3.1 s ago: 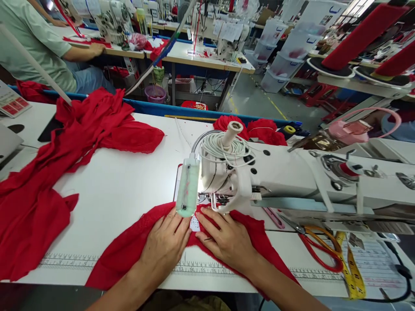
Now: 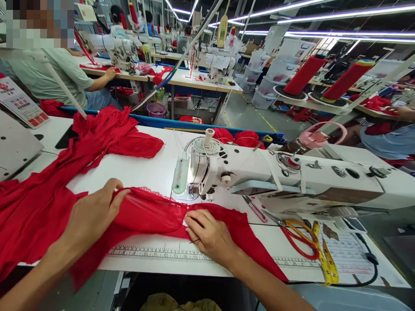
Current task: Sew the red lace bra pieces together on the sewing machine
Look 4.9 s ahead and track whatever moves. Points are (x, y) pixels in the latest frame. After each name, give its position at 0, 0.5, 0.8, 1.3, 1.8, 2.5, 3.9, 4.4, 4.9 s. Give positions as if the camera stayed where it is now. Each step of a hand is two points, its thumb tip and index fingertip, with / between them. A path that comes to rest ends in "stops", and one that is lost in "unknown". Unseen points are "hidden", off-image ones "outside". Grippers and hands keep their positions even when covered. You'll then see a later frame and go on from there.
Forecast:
red lace bra piece: (176, 220) (190, 220) (189, 218) (189, 218) (189, 218) (189, 222) (174, 243) stops
thin metal awl: (195, 241) (200, 234) (200, 230) (200, 229) (200, 229) hidden hidden hidden hidden
left hand: (126, 192)/(122, 193) (180, 217)/(189, 218) (182, 217)/(192, 209) (182, 217)/(191, 209) (181, 216)/(189, 209) (187, 209)/(190, 196) (179, 215)/(179, 221) stops
right hand: (190, 227)/(185, 219) (193, 220)/(190, 211) (193, 221)/(193, 210) (193, 221)/(192, 209) (194, 220)/(192, 209) (211, 206)/(210, 207) (198, 226)/(192, 237) (187, 228)/(189, 247) (187, 229)/(189, 247)

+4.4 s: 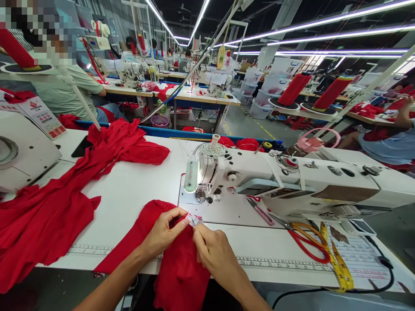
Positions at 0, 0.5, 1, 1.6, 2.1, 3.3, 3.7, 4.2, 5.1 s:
red lace bra piece: (184, 240) (184, 240) (184, 241) (189, 235) (211, 236) (204, 226) stops
thin metal awl: hidden hidden hidden hidden (266, 225) (215, 206) stops
left hand: (190, 218)/(189, 223) (189, 217)/(187, 223) (190, 218)/(187, 224) (190, 216)/(187, 221) (199, 229)/(195, 228) (204, 211)/(201, 217) stops
right hand: (197, 228)/(199, 246) (197, 229)/(199, 246) (199, 226)/(199, 243) (170, 264)/(174, 263) (249, 228)/(248, 237) (207, 213)/(201, 204) (207, 213)/(201, 203) stops

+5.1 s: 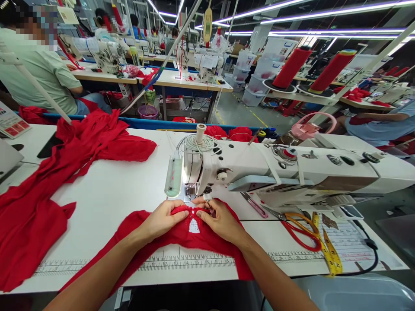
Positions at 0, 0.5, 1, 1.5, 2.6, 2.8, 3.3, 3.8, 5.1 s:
left hand: (192, 211)/(189, 217) (190, 211)/(185, 218) (191, 211)/(186, 218) (190, 210)/(187, 217) (191, 210)/(190, 216) (191, 210)/(190, 215) (191, 211)/(190, 216) (192, 212)/(190, 216) (180, 211)/(181, 202)

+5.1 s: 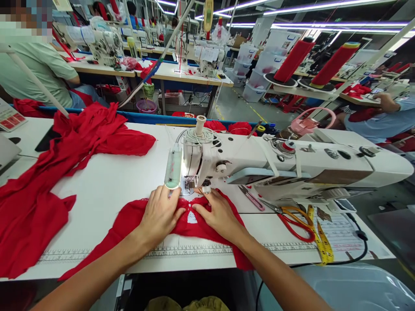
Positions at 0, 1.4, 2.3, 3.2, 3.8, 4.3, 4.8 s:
left hand: (180, 203)/(180, 196) (172, 224)/(186, 213) (174, 222)/(186, 212) stops
right hand: (198, 202)/(195, 193) (194, 221)/(192, 207) (205, 220)/(191, 207) (202, 221)/(190, 205) (198, 216)/(189, 204) stops

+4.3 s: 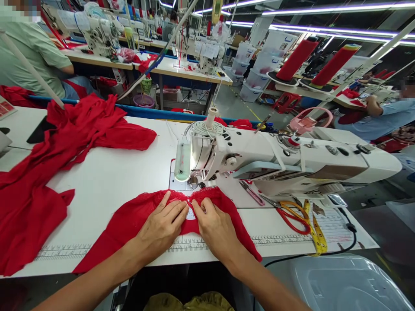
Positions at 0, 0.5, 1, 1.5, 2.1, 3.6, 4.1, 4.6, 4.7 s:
thin metal awl: hidden hidden hidden (202, 208) hidden hidden (200, 217) stops
left hand: (179, 216)/(191, 207) (179, 215)/(190, 207) (179, 215)/(191, 207) (183, 215)/(192, 209) (176, 214)/(188, 202) (177, 213)/(184, 197) (146, 226)/(165, 208) (138, 231)/(157, 215) (174, 217)/(186, 214)
right hand: (204, 214)/(193, 201) (202, 212)/(193, 200) (204, 209)/(193, 198) (198, 204)/(194, 201) (193, 215)/(193, 199) (197, 220)/(196, 197) (207, 210)/(185, 201) (201, 204)/(185, 201) (196, 205)/(185, 202)

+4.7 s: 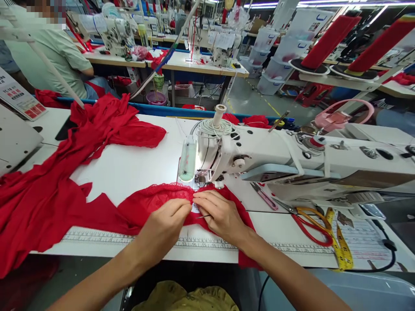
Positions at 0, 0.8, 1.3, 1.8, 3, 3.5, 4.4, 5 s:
red lace bra piece: (193, 211) (196, 208) (195, 207) (195, 208) (159, 216) (133, 256) (150, 250) (96, 208)
thin metal awl: (204, 216) (204, 218) (204, 218) (205, 219) outside (177, 278) (194, 228) (147, 176)
left hand: (179, 215)/(191, 213) (186, 213)/(193, 202) (186, 212)/(192, 201) (186, 212)/(191, 202) (189, 222)/(181, 227) (137, 242)/(143, 246) (157, 227)/(155, 230) (118, 162)/(122, 165)
right hand: (202, 205)/(190, 201) (198, 214)/(200, 197) (198, 215)/(198, 196) (199, 213)/(200, 198) (156, 285)/(161, 274) (153, 246)/(152, 245) (168, 237)/(172, 239) (126, 185)/(130, 189)

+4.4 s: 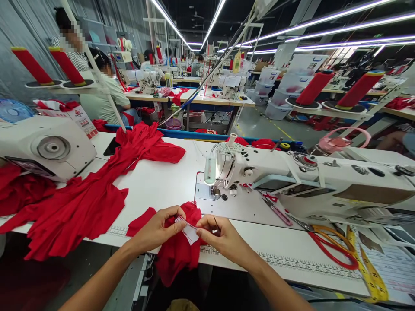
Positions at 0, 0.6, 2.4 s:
red lace bra piece: (182, 238) (145, 200) (185, 212)
thin metal awl: (216, 224) (179, 181) (223, 206)
left hand: (187, 219)/(184, 224) (163, 168)/(162, 171) unknown
right hand: (195, 228)/(198, 232) (165, 186)/(166, 189) (218, 206)/(213, 200)

